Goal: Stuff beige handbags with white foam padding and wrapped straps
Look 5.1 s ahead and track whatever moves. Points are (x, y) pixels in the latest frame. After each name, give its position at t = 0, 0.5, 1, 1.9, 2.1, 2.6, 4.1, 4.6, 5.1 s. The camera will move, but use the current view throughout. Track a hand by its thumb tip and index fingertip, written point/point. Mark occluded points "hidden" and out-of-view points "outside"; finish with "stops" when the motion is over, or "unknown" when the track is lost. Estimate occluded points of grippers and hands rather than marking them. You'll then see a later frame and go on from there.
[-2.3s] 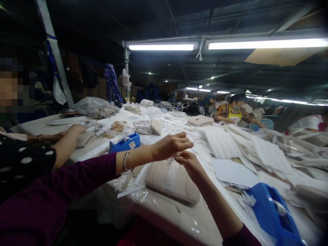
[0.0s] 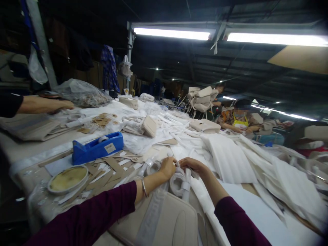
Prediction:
beige handbag with wrapped straps: (156, 219) (156, 219) (156, 219) (156, 219) (156, 219) (156, 219) hidden (153, 207) (144, 223)
small brown and white hang tag: (179, 167) (184, 161) (189, 155) (178, 159) (182, 158) (198, 162) hidden hidden hidden
left hand: (174, 165)/(177, 164) (174, 162)/(177, 160) (176, 157)/(177, 154) (174, 155)/(175, 154) (180, 153)/(183, 154) unknown
right hand: (181, 167)/(180, 167) (184, 157)/(182, 161) (187, 158)/(187, 158) (181, 161)/(180, 159) (180, 165)/(180, 161) (191, 165)/(189, 163) unknown

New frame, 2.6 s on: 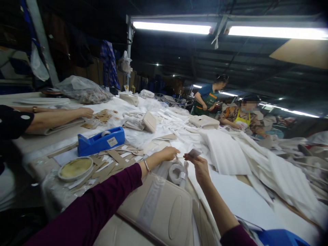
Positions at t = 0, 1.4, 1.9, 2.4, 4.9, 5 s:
beige handbag with wrapped straps: (155, 206) hidden (150, 194) (144, 207) hidden hidden

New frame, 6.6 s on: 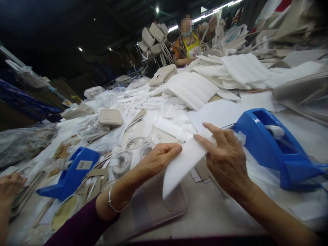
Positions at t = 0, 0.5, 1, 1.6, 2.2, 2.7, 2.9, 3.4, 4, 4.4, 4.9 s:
beige handbag with wrapped straps: (146, 205) (147, 201) (148, 197) (148, 195) (148, 198) (149, 199) (148, 199) (148, 198) (141, 204) (141, 203) (137, 211)
white foam strip: (184, 163) (210, 141) (201, 166) (191, 193) (188, 189) hidden hidden hidden hidden hidden hidden
right hand: (209, 145)/(199, 135) (214, 144)/(210, 129) unknown

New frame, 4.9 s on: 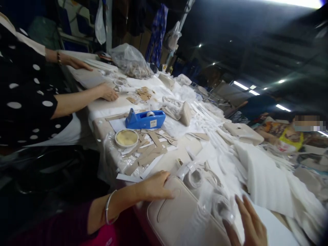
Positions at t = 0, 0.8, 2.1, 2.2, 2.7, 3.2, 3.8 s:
beige handbag with wrapped straps: (189, 220) (176, 189) (182, 207) (183, 211) (183, 208) (182, 216) (176, 212)
white foam strip: (204, 154) (204, 154) (168, 151) (164, 150) (154, 204) (157, 196) (171, 184)
left hand: (175, 199)/(174, 179) (169, 194)/(177, 175) unknown
right hand: (224, 215)/(233, 195) (173, 167)/(172, 176) (175, 170)/(177, 180) (178, 169)/(180, 181) (185, 172)/(185, 183) (176, 170)/(178, 181) (172, 175)/(177, 183)

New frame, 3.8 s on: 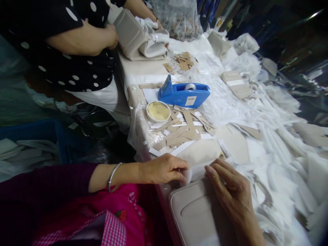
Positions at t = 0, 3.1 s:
beige handbag with wrapped straps: (208, 219) (303, 77)
left hand: (188, 183)/(187, 182) (296, 55)/(285, 58)
right hand: (209, 171)/(213, 184) outside/(327, 82)

